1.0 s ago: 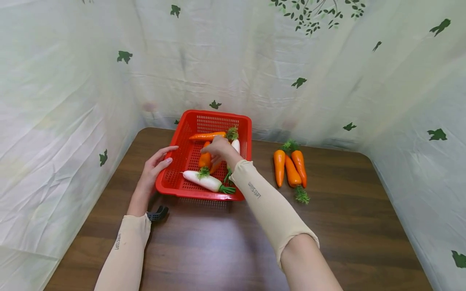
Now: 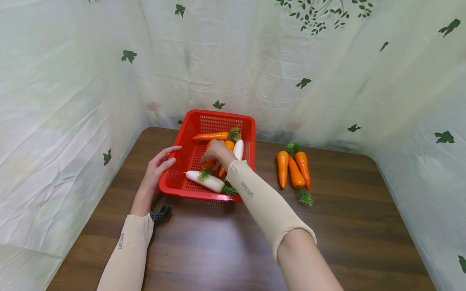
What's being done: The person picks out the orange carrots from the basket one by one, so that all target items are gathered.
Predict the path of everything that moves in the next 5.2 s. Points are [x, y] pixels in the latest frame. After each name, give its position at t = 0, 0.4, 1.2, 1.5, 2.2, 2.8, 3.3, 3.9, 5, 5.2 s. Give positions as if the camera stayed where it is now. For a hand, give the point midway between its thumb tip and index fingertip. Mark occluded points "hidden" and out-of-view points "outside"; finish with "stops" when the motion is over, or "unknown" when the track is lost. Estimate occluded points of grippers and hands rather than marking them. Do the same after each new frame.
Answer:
orange carrot with green top: [209, 162] [206, 158] [216, 151] [223, 144] [264, 144] [298, 153] [319, 160] [316, 171] stops
right hand: [197, 160] [196, 161] [208, 157] [216, 150] [256, 150] [290, 158] [311, 166] [312, 177] [291, 155] [278, 149]

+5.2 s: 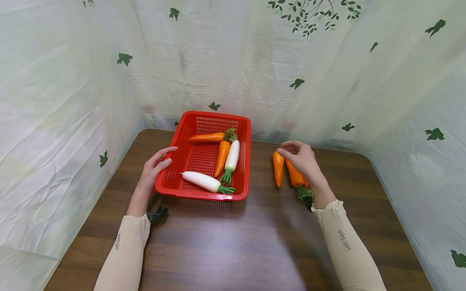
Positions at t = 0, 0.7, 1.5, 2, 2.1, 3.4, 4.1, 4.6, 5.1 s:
orange carrot with green top: [222, 158] [222, 158] [222, 158] [222, 158] [222, 158] [206, 157] [210, 148] [216, 146] [229, 146]
right hand: [273, 148] [244, 138] [225, 136] [217, 138] [216, 138] [211, 143] [213, 134] [217, 135] [228, 131]

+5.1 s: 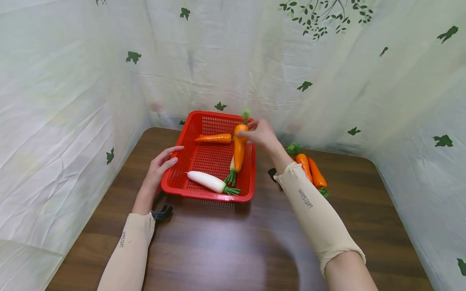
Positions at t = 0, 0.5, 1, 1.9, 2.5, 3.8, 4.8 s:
orange carrot with green top: [240, 147] [256, 148] [276, 152] [314, 164] [330, 170] [329, 175] [329, 175]
right hand: [235, 131] [251, 134] [270, 139] [306, 149] [320, 157] [319, 150] [277, 136]

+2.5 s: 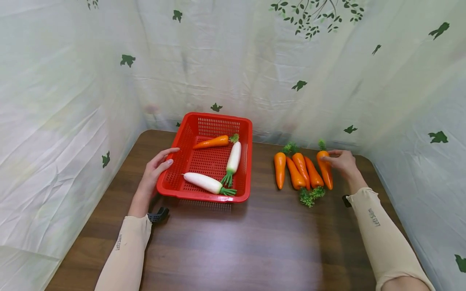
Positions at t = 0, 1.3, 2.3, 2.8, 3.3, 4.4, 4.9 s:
right hand: [317, 156] [315, 149] [273, 136] [254, 129] [239, 127] [215, 130] [211, 133]

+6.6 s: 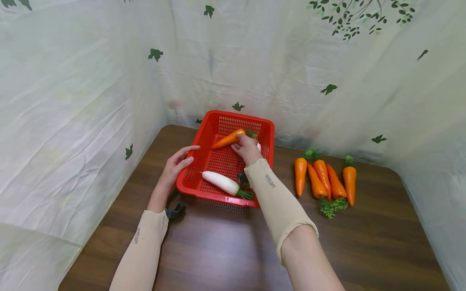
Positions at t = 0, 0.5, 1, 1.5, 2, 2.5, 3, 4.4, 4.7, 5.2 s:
orange carrot with green top: [229, 139] [229, 140] [228, 137] [236, 133] [247, 135] [263, 139] [281, 146] [348, 171] [360, 179] [369, 185]
right hand: [233, 135] [229, 131] [228, 127] [235, 122] [243, 123] [259, 128] [276, 135] [343, 160] [356, 165] [363, 173]

